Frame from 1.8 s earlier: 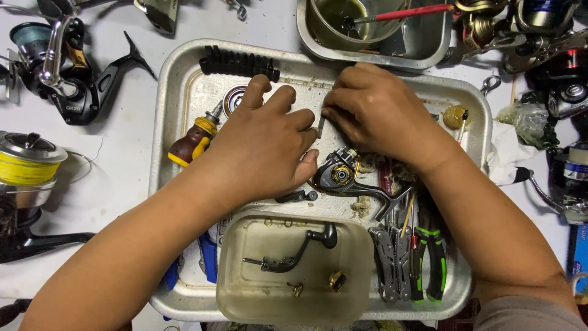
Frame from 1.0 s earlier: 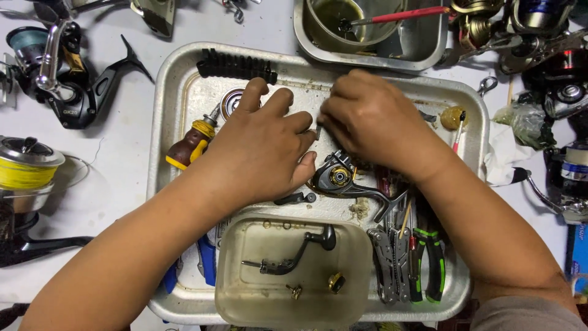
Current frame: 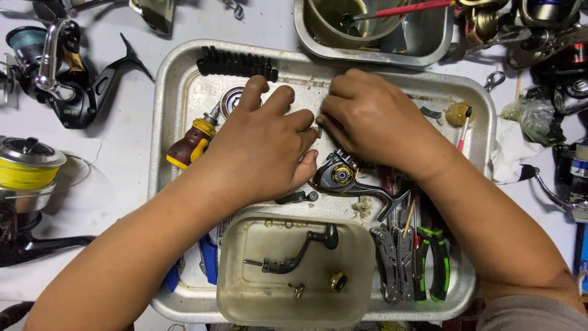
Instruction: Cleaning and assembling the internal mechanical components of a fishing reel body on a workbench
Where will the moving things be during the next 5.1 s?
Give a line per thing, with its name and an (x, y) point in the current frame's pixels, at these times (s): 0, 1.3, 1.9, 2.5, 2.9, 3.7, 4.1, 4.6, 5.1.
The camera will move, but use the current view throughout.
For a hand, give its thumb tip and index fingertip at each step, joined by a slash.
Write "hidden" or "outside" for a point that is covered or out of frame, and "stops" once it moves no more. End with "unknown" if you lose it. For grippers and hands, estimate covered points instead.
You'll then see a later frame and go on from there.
right hand: (318, 112)/(340, 116) (321, 103)/(342, 106) (329, 113)/(335, 108) (326, 119)/(328, 117) (326, 119)/(326, 117) (322, 116)/(325, 113) (322, 117)/(336, 123) (321, 110)/(337, 119) (323, 107)/(343, 115)

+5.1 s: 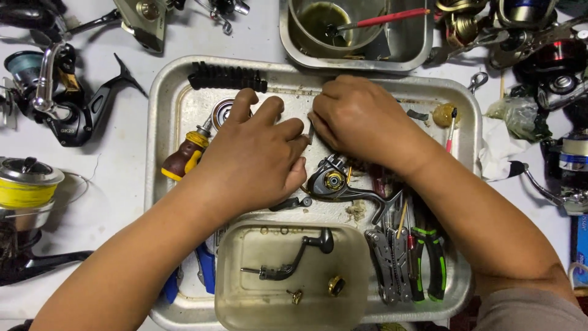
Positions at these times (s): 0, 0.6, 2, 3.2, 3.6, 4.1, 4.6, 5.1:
red-handled paintbrush: (379, 19) (379, 19) (379, 19) (379, 19) (384, 23) (364, 16) outside outside
small dark sandpaper strip: (311, 131) (311, 130) (312, 131) (340, 111) stops
tiny metal reel part: hidden hidden hidden (395, 70) (370, 23) outside outside outside
left hand: (305, 162)/(290, 148) (305, 163)/(293, 148) (304, 164)/(290, 151) (395, 85)/(409, 59) (367, 30)/(354, 23) outside outside outside
right hand: (312, 115)/(332, 122) (319, 119)/(330, 120) (316, 119)/(330, 119) (393, 75)/(375, 70) outside (385, 8)/outside outside outside

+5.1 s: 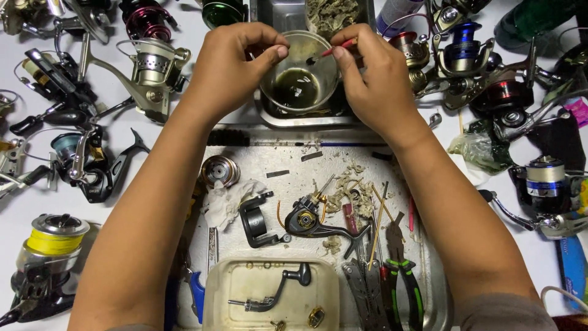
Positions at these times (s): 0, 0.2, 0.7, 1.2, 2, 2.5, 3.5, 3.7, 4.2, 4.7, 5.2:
red-handled paintbrush: (339, 48) (341, 46) (362, 33) (355, 40) (337, 55) (336, 71) (293, 99) stops
tiny metal reel part: (288, 47) (284, 44) (289, 36) (295, 38) (294, 47) (302, 78) (318, 144) (316, 142) (312, 137) hidden hidden
soiled tissue scrap: hidden hidden hidden hidden hidden hidden (333, 148) (309, 143) (323, 140) (312, 148) (318, 140)
left hand: (284, 50)/(286, 50) (280, 46)/(284, 43) (279, 37)/(281, 18) (290, 35)/(274, 18) (289, 45)/(274, 12) (294, 66)/(295, 60) (313, 140)/(303, 128) (305, 135)/(288, 124) (305, 139)/(277, 134) (307, 150)/(284, 147) (305, 146)/(288, 138)
right hand: (338, 49)/(335, 46) (346, 44)/(341, 40) (388, 33)/(383, 25) (379, 36)/(375, 31) (340, 55)/(344, 48) (359, 64)/(356, 54) (341, 151)/(343, 151) (316, 150)/(313, 143) (325, 138)/(327, 129) (319, 148)/(320, 136) (330, 138)/(326, 131)

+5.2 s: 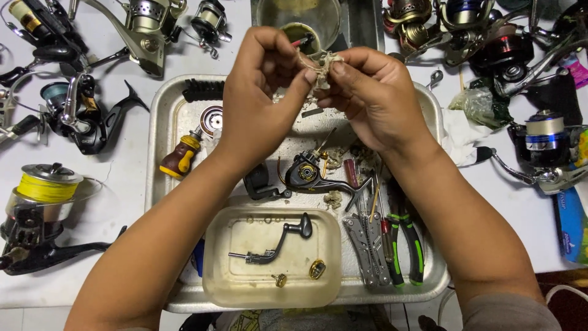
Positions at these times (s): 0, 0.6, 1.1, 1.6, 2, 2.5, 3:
left hand: (310, 72)/(293, 58) (303, 71)/(287, 58) (287, 56)/(278, 43) (281, 83)/(284, 68) (280, 79)/(286, 60) (285, 100)/(292, 82) (278, 123)/(286, 111)
right hand: (335, 70)/(330, 65) (327, 78)/(327, 71) (340, 72)/(340, 86) (317, 89)/(302, 83) (310, 94)/(306, 89) (321, 83)/(314, 78) (320, 84)/(309, 80)

